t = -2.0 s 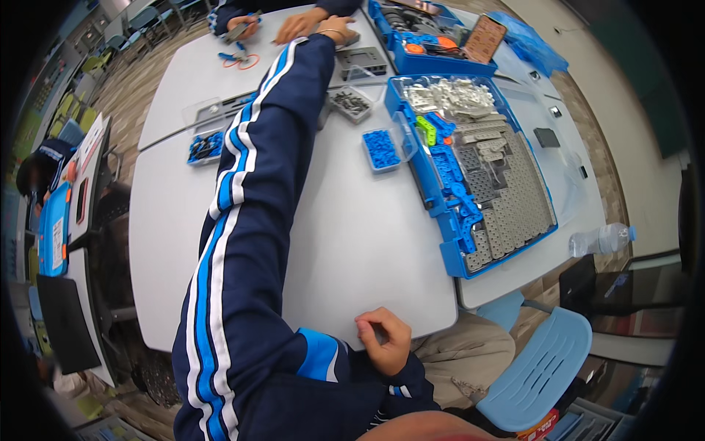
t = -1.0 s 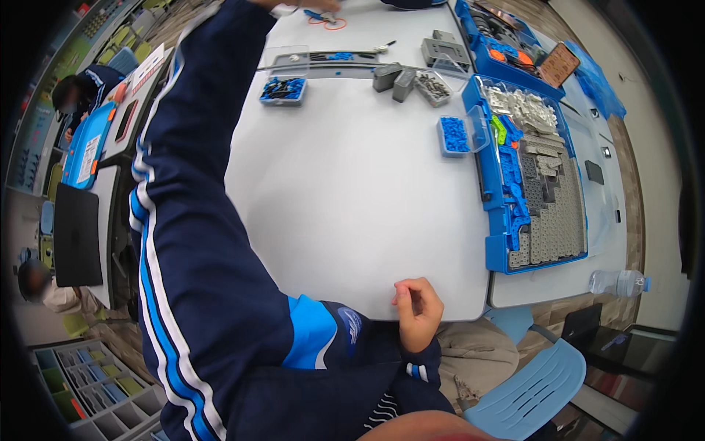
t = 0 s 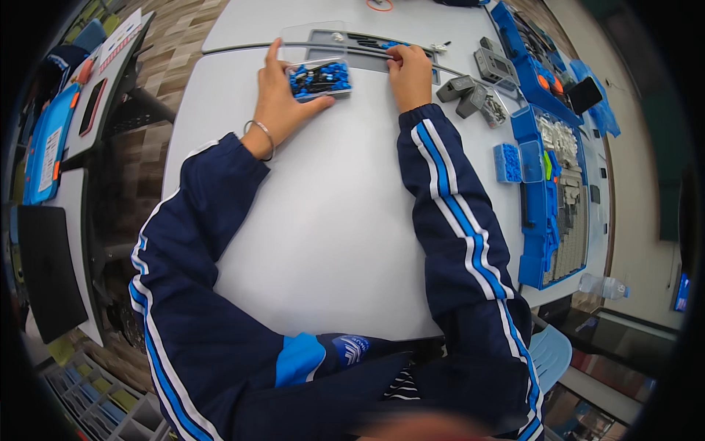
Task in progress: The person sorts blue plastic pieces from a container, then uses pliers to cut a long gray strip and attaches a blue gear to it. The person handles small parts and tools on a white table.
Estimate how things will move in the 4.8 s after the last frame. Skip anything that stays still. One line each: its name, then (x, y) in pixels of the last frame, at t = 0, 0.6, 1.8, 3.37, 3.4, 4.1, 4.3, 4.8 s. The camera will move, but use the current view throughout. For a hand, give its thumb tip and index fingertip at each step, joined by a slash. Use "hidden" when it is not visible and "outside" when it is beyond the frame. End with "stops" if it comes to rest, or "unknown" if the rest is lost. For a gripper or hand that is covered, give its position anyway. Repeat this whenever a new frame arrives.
clear box of blue pins: (509, 163) (507, 162) (461, 154) (394, 137) stops
left hand: (334, 103)/(279, 41) (432, 75)/(439, 63) (397, 105)/(403, 99) (396, 163)/(391, 87) (396, 162)/(390, 86) (396, 158)/(385, 81) stops
right hand: (390, 60)/(389, 52) (519, 152)/(523, 146) (453, 171)/(483, 175) (396, 39)/(395, 31) (392, 35)/(392, 27) (385, 44)/(388, 38) (383, 41)/(389, 36) (349, 31)/(351, 32)

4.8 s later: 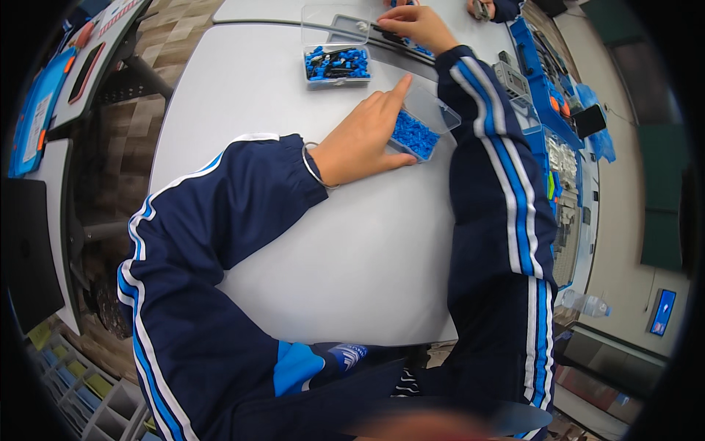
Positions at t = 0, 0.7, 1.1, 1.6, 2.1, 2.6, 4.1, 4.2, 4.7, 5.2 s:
clear box of blue pins: (415, 135) (401, 132) (405, 133) (409, 126) (415, 128) (416, 130) stops
right hand: (375, 23)/(376, 24) (330, 19)/(345, 19) (341, 18)/(355, 15) (586, 155)/(591, 167) (547, 90)/(546, 84) (413, 44)/(425, 39) (439, 58)/(435, 52) (438, 52)/(436, 45) (368, 36)/(367, 30) (416, 44)/(431, 40)

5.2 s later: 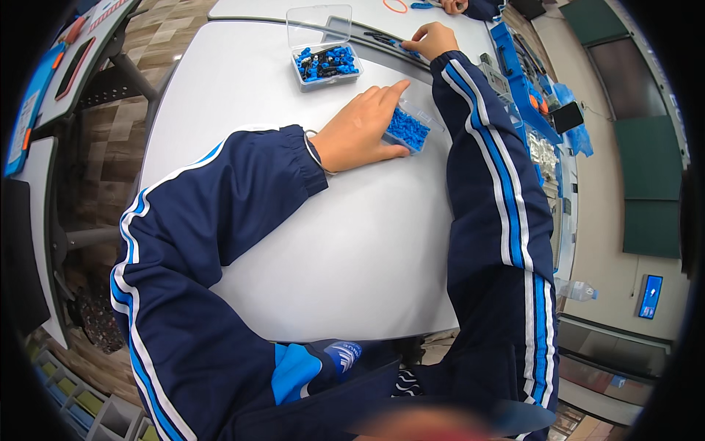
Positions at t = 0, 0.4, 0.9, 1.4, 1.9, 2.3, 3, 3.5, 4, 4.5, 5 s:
clear box of blue pins: (408, 129) (405, 127) (406, 126) (402, 119) (392, 116) stops
left hand: (406, 151)/(413, 81) (405, 152)/(409, 80) (406, 149)/(410, 77) (404, 140)/(404, 71) (399, 140)/(397, 72) (401, 142)/(399, 73) (401, 142)/(399, 74) (401, 141)/(400, 73) (392, 137)/(390, 70) (393, 137)/(389, 73) (397, 141)/(396, 74)
right hand: (401, 46)/(416, 43) (402, 46)/(405, 41) (409, 44)/(407, 41) (443, 51)/(438, 37) (410, 117)/(406, 108) (410, 42)/(408, 35) (403, 53)/(401, 47) (399, 49)/(399, 46) (409, 110)/(404, 100) (417, 107)/(411, 95) (427, 65)/(419, 56)

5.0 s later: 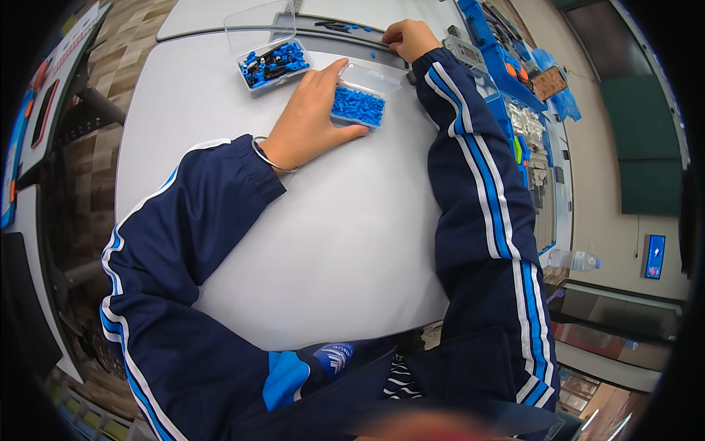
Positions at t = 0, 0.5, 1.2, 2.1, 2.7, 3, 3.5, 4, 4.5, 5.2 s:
small blue pin: (372, 55) (372, 55) (371, 53) (366, 90) hidden hidden hidden hidden hidden hidden
small blue pin: hidden hidden hidden hidden hidden hidden hidden hidden (369, 36) (390, 74)
right hand: (391, 46)/(381, 38) (389, 40)/(380, 36) (375, 54)/(364, 48) (385, 100)/(382, 89) (368, 25)/(362, 18) (364, 28)/(357, 23) (370, 36)/(366, 31) (383, 31)/(381, 27) (373, 38)/(370, 36) (402, 77)/(389, 72)

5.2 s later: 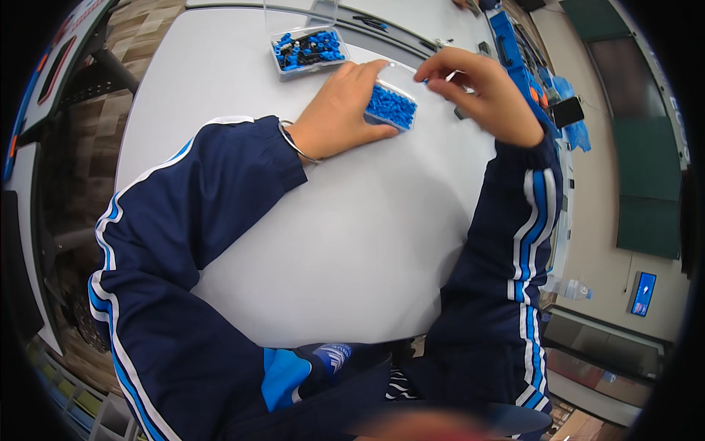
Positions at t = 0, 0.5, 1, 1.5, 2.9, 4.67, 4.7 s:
bunch of thin black rods: (370, 22) (370, 22) (370, 22) (370, 22) (370, 24) (290, 51) (298, 52)
small blue pin: (384, 26) (384, 26) (386, 26) (418, 77) hidden hidden hidden
right hand: (437, 85)/(425, 79) (417, 50)/(414, 39) (386, 29)/(386, 23) (426, 82)/(429, 72) (370, 20)/(369, 17) (309, 24)/(311, 30) (310, 28)/(312, 32)

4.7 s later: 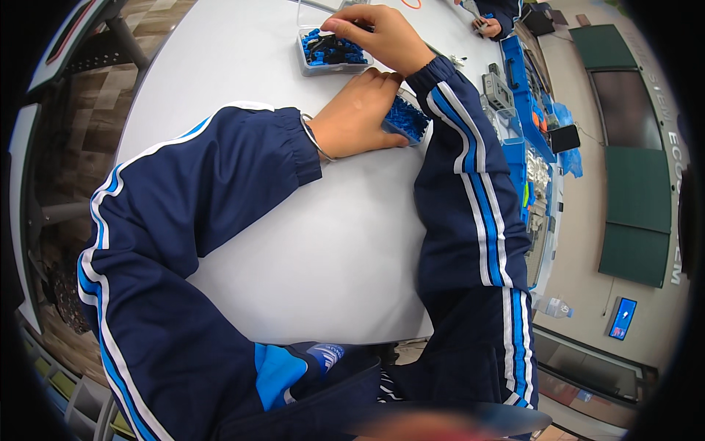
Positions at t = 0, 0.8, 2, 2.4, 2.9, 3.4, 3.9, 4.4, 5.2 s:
short black rod: hidden hidden (429, 48) (428, 48) (398, 40) hidden hidden hidden hidden
right hand: (337, 24)/(337, 28) (460, 55)/(460, 54) (463, 51)/(466, 50) (427, 49)/(430, 45) (394, 31)/(392, 29) (458, 22)/(459, 18) (445, 35)/(447, 34) (391, 11)/(383, 9) (470, 31)/(474, 30)

